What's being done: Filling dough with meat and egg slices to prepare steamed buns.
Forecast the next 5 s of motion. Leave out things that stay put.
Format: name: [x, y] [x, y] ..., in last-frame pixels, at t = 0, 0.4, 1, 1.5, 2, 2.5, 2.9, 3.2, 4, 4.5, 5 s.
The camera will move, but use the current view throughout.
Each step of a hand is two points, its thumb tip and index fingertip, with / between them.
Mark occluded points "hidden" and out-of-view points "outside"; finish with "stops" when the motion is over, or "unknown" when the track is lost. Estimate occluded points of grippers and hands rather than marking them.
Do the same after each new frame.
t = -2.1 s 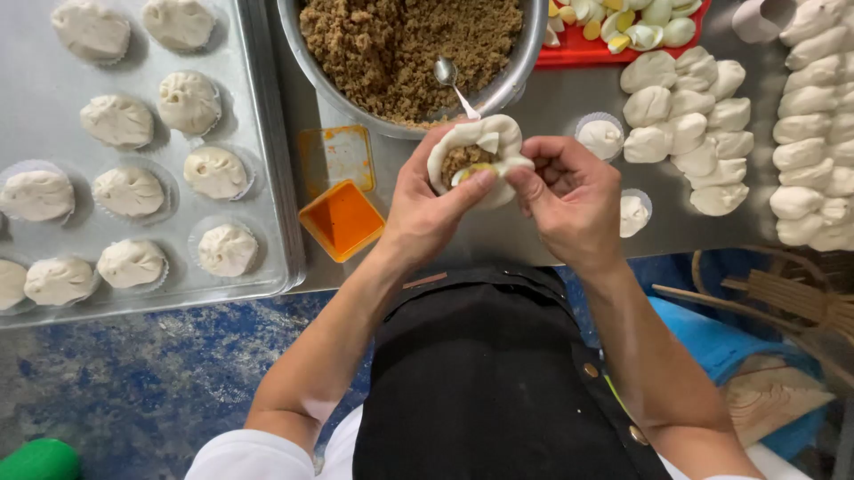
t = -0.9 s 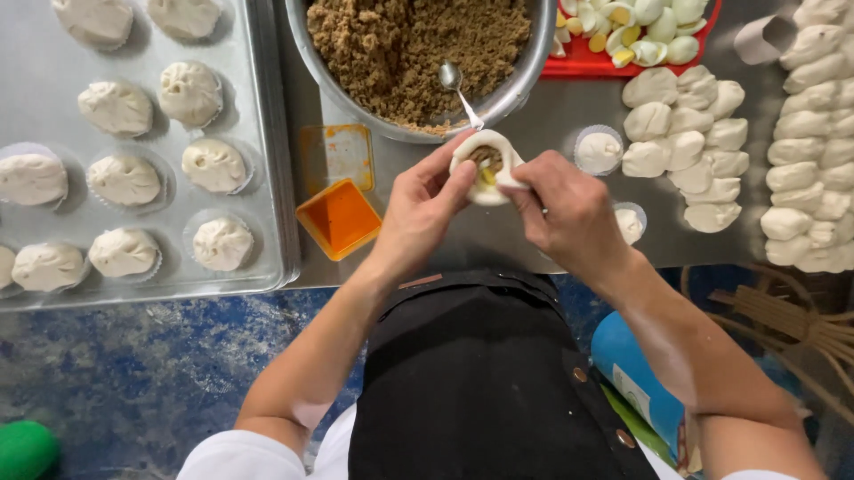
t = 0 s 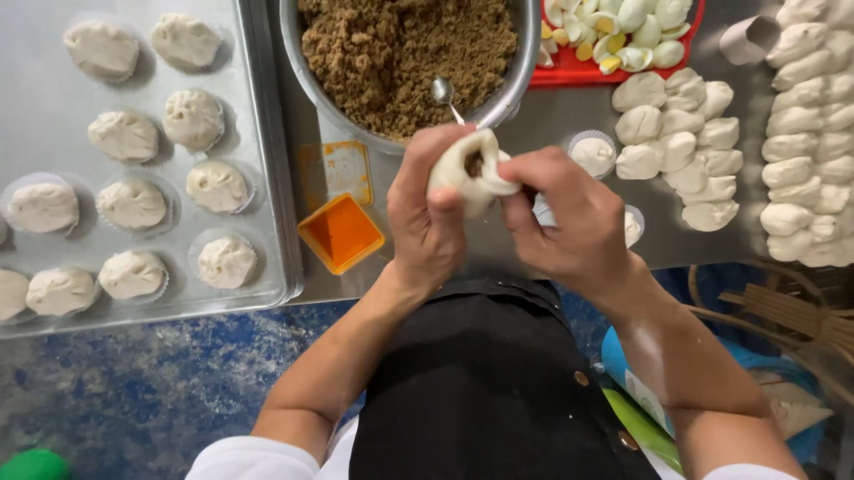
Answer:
white filled bun: [471, 171] [482, 198] [481, 176] [483, 178] [472, 196] [473, 204] [497, 219] [595, 213] [639, 211] [587, 168] [599, 173]
stack of white paper cups: [543, 209] [543, 209] [543, 209] [543, 209] [543, 209] [543, 209] [543, 209] [543, 209] [603, 161] [574, 168] [564, 153]
left hand: [444, 196]/[467, 132] [441, 180]/[498, 172] [455, 162]/[485, 144] [459, 162]/[495, 136] [481, 162]/[487, 159] [448, 132]/[492, 196] [476, 171]/[492, 173] [517, 189]/[524, 203] [589, 164]/[573, 174] [531, 148]/[529, 170] [545, 108]/[574, 134]
right hand: [503, 179]/[506, 163] [507, 207]/[520, 168] [505, 184]/[514, 166] [499, 191]/[506, 171] [494, 205]/[495, 193] [492, 210]/[478, 181] [486, 244]/[506, 186] [577, 218]/[604, 197] [625, 217]/[654, 201] [577, 176]/[593, 146] [611, 178]/[602, 155]

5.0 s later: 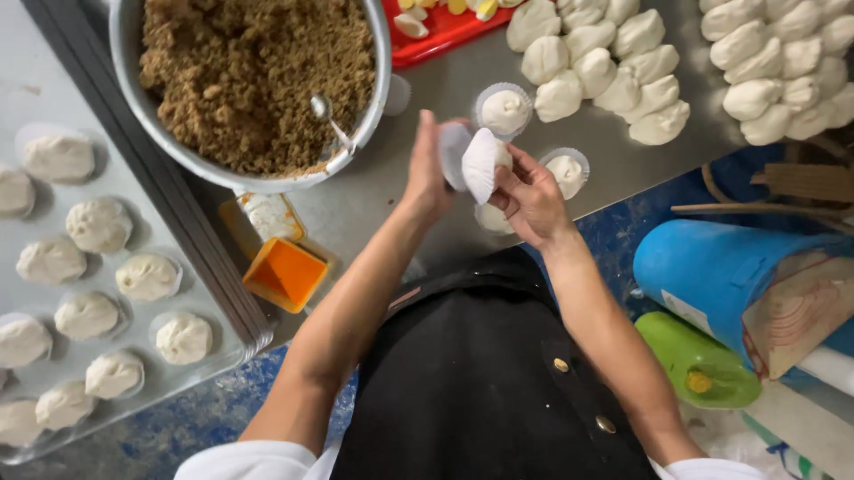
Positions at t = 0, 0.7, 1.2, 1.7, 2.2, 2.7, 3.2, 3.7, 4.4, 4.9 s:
white filled bun: [491, 163] [552, 159] [571, 175] [561, 172] [527, 172] [534, 169] [542, 180] [539, 184] [582, 190] [593, 195]
stack of white paper cups: [454, 153] [435, 83] stops
white paper liner: [478, 165] [533, 162] [552, 179] [543, 177] [507, 177] [516, 173] [524, 183] [521, 189] [563, 194] [575, 196]
left hand: [421, 114]/[467, 123] [450, 189]/[445, 155] [465, 166]/[482, 150] [406, 206]/[411, 199] [409, 212]/[416, 200] [292, 120]/[269, 80] [409, 189]/[406, 182] [439, 145]/[439, 143] [442, 198]/[420, 164] [469, 186]/[459, 150]
right hand: [502, 166]/[490, 142] [547, 169]/[560, 136] [566, 187]/[580, 155] [557, 183]/[568, 152] [522, 184]/[531, 150] [534, 187]/[544, 156] [538, 189]/[549, 159] [539, 195]/[550, 163] [578, 198]/[593, 170] [589, 204]/[602, 179]

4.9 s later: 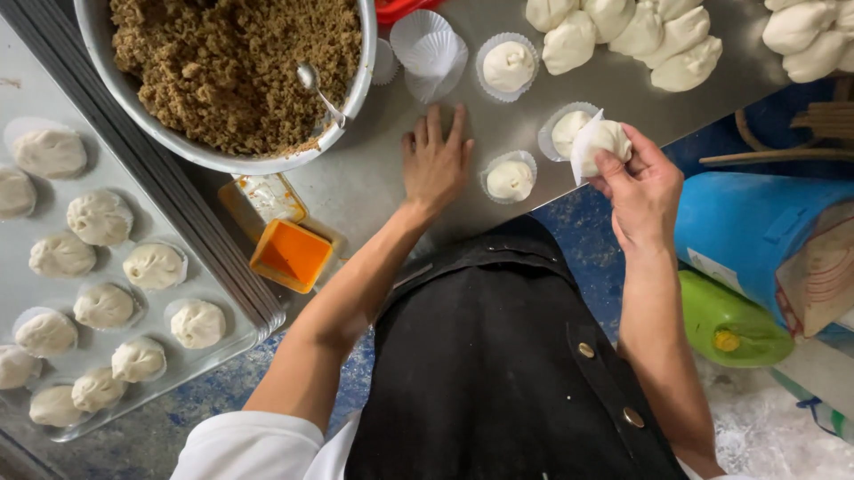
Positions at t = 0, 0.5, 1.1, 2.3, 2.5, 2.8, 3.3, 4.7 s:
white filled bun: [603, 145] [590, 139] [578, 126] [549, 130] [411, 182] [8, 312] [17, 315] [17, 315]
white bun in paper cup: [507, 65] [507, 65] [507, 65] [507, 65] [507, 65] [507, 65] hidden [398, 33]
white bun in paper cup: [508, 179] [508, 179] [508, 179] [421, 196] [152, 269] outside outside outside
white paper liner: [583, 148] [568, 145] [555, 136] [532, 135] [382, 188] [218, 245] outside hidden
left hand: [468, 145]/[455, 106] [429, 191]/[444, 169] [344, 200]/[290, 171] [419, 177]/[440, 184] [132, 267]/[179, 243] outside outside [147, 380]/[161, 324]
right hand: [599, 155]/[615, 125] [588, 151]/[600, 120] [574, 140]/[587, 106] [550, 146]/[539, 129] [416, 196]/[403, 167] [11, 349]/outside outside [425, 34]/outside

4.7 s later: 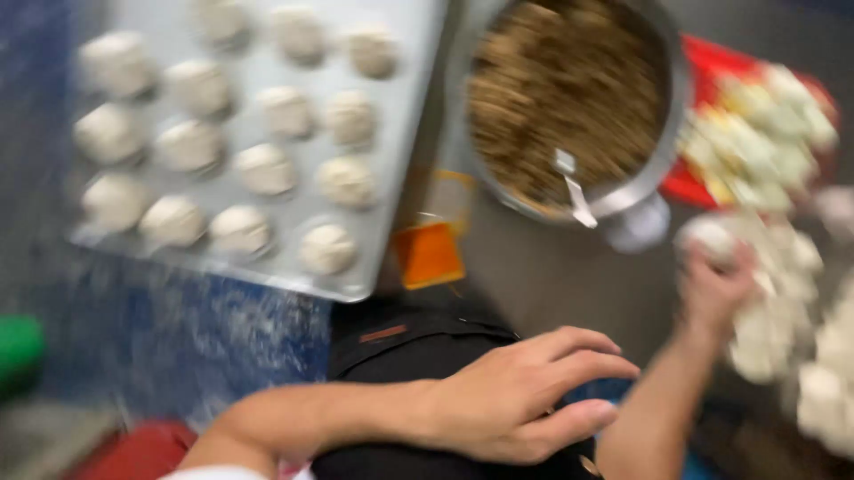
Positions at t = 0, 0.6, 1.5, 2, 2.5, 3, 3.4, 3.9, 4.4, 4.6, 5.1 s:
white bun in paper cup: [709, 243] [170, 36] hidden hidden hidden [86, 30] stops
piece of white dough: [761, 360] [761, 360] [761, 360] [761, 360] [652, 418] [633, 414] [581, 407] [554, 379] [548, 369] [535, 353] [486, 328]
metal spoon: [574, 187] [574, 187] [574, 187] [574, 187] [574, 187] [574, 187] [574, 187] [574, 187] [574, 187] [574, 187] [575, 207]
left hand: [603, 418]/[621, 374] [323, 379]/[344, 345] outside outside [701, 375]/[710, 360] [712, 409]/[781, 381] [666, 380]/[673, 333] [597, 457]/[591, 434] [573, 389]/[582, 381] [558, 380]/[565, 366] [503, 349]/[508, 324]
right hand: [696, 245]/[738, 236] [143, 83]/[130, 37] [579, 336]/[597, 312] [777, 414]/[812, 422] [737, 456]/[734, 440] outside/[850, 460] outside/[703, 466] outside unknown

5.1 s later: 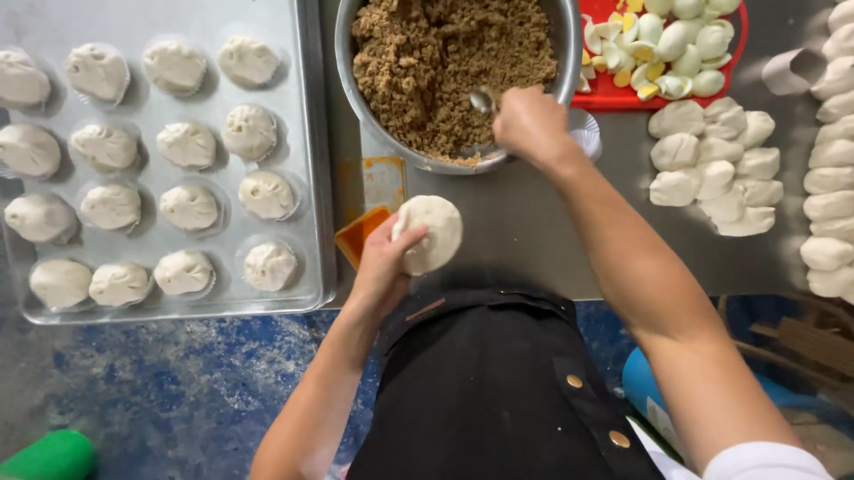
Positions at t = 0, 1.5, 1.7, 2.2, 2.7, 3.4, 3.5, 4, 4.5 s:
piece of white dough: [428, 233] [414, 89] [385, 107] [430, 133] [449, 110] [451, 118] [449, 118] [431, 119] [397, 127]
metal spoon: [490, 104] [475, 107] [461, 114] [470, 119] [492, 103] [485, 121] [494, 114] [491, 114] [473, 118]
left hand: [423, 228]/[430, 210] [391, 80]/[408, 66] [361, 91]/[375, 83] [406, 110]/[425, 101] [451, 102]/[447, 84] [431, 92]/[443, 85] [438, 100]/[443, 91] [400, 96]/[422, 92] [386, 116]/[390, 105]
right hand: [504, 121]/[510, 119] [496, 140]/[487, 114] [479, 119]/[471, 115] [481, 130]/[471, 117] [507, 138]/[503, 106] [509, 146]/[506, 117] [512, 145]/[509, 116] [515, 126]/[512, 110] [494, 118]/[483, 115]

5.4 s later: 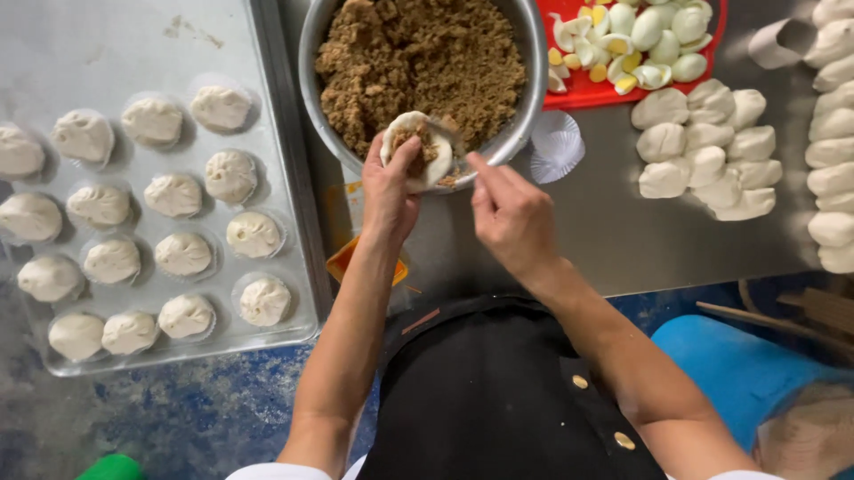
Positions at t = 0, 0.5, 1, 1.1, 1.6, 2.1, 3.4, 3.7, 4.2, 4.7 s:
piece of white dough: [418, 151] [401, 154] [417, 144] [420, 147] [468, 237] [476, 267] [517, 263] [525, 269] [530, 271] [544, 286]
metal spoon: [455, 144] [479, 138] stops
peeled boiled egg: [647, 29] [647, 29] [657, 29] [656, 27] [520, 240] [528, 252] [527, 266] [523, 264] [523, 266] [539, 282]
left hand: [413, 140]/[408, 128] [389, 140]/[392, 126] [403, 129]/[407, 117] [406, 131]/[411, 119] [464, 222]/[470, 213] [478, 256]/[479, 246] [526, 266]/[523, 240] [534, 273]/[534, 242] [525, 276]/[527, 230] [539, 288]/[544, 246]
right hand: [479, 180]/[472, 153] [562, 106]/[566, 88] [641, 36]/[676, 24] [644, 38]/[676, 24] [514, 248]/[521, 229] [523, 258]/[528, 237] [540, 290]/[542, 273] [562, 296]/[566, 281] [585, 288]/[590, 263] [571, 297]/[579, 277]

